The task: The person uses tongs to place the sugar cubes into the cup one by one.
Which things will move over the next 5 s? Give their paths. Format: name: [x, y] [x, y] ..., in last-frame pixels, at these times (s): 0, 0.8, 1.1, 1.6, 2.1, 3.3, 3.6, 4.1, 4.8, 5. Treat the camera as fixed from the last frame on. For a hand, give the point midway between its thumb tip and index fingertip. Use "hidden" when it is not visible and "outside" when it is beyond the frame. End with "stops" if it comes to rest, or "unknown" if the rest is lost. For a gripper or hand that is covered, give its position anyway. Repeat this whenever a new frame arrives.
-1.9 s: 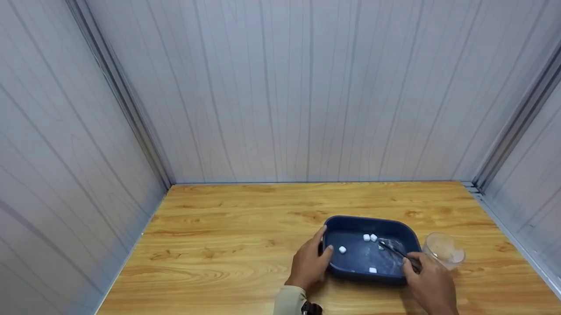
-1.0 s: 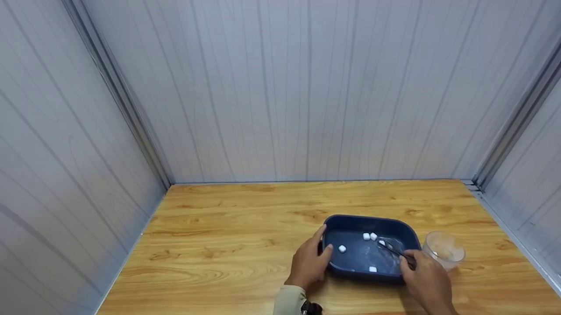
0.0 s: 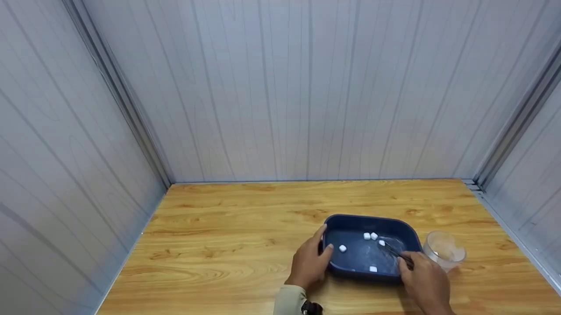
metal tongs: [396, 253] [396, 253] [398, 252] [401, 254] [400, 254] [398, 257] [399, 257] [402, 256] [406, 256] [409, 256]
right hand: [398, 255] [400, 255] [402, 255] [405, 257] [405, 256] [400, 258] [401, 258] [405, 258] [410, 258] [413, 258]

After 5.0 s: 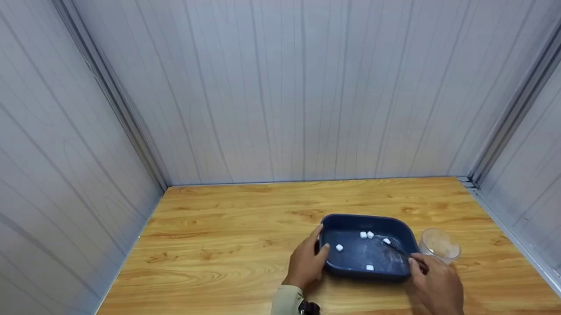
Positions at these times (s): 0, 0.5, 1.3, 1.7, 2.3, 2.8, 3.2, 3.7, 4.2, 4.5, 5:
metal tongs: [405, 254] [414, 253] [433, 251] [440, 250] [452, 253] [453, 255] [451, 255] [438, 248] [411, 244] [408, 246] [402, 245]
white sugar cube: [387, 241] [395, 239] [413, 235] [420, 232] [432, 235] hidden hidden hidden hidden hidden hidden
right hand: [408, 256] [418, 256] [439, 256] [446, 254] [459, 259] [460, 262] [459, 262] [445, 254] [418, 250] [415, 250] [409, 249]

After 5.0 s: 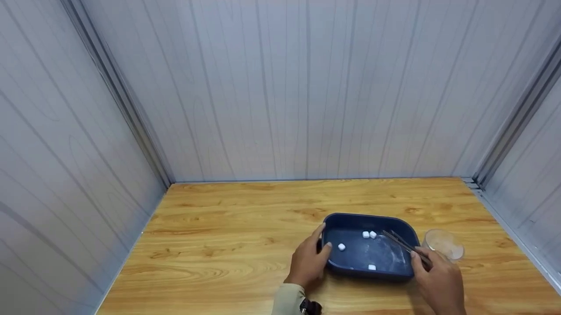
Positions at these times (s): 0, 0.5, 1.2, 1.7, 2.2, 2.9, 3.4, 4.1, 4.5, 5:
metal tongs: [405, 245] [400, 245] [396, 243] [389, 244] [389, 245] [390, 247] [391, 246] [397, 244] [399, 244] [401, 246]
white sugar cube: [373, 234] [373, 234] [373, 234] [373, 234] [373, 233] [374, 234] [375, 233] [379, 229] [382, 229] [384, 231]
right hand: [411, 250] [408, 249] [400, 247] [394, 247] [391, 248] [393, 250] [396, 249] [402, 249] [405, 249] [408, 251]

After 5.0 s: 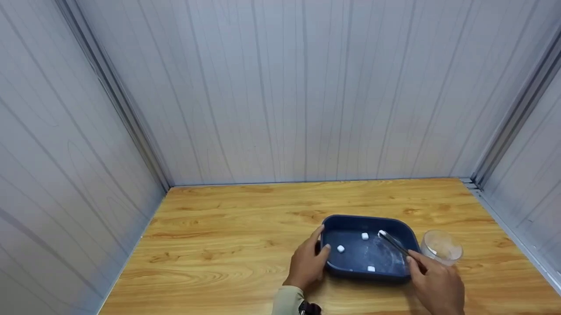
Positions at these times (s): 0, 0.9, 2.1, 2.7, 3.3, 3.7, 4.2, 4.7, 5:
metal tongs: [400, 248] [407, 251] [420, 252] [430, 252] [440, 253] [446, 253] [452, 254] stops
white sugar cube: [382, 233] [389, 235] [399, 233] [408, 231] [418, 231] [424, 231] [431, 234] [430, 235] [432, 239]
right hand: [406, 252] [416, 257] [428, 258] [439, 259] [449, 260] [456, 260] [465, 264] stops

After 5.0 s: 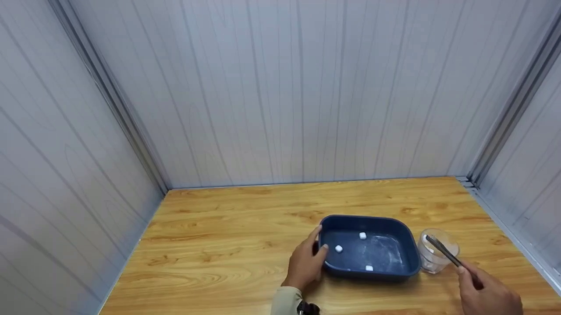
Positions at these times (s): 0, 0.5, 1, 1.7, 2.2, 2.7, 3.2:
metal tongs: [449, 255] [449, 255] [447, 252] [422, 254] [402, 256] [378, 254] [368, 256]
white sugar cube: [429, 237] [432, 251] stops
right hand: [461, 264] [461, 265] [460, 260] [433, 259] [412, 261] [387, 259] [377, 260]

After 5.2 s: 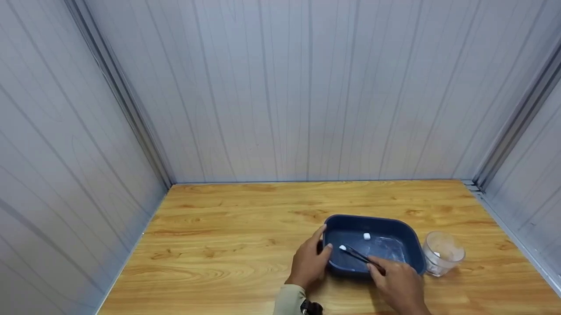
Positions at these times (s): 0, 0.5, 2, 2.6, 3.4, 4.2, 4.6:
metal tongs: [360, 257] [360, 257] [369, 256] [373, 256] [384, 255] [392, 255] [395, 253]
white sugar cube: [343, 248] [344, 247] [351, 243] [355, 242] [366, 240] [373, 240] [377, 237]
right hand: [365, 260] [364, 259] [374, 260] [379, 259] [390, 259] [398, 259] [402, 258]

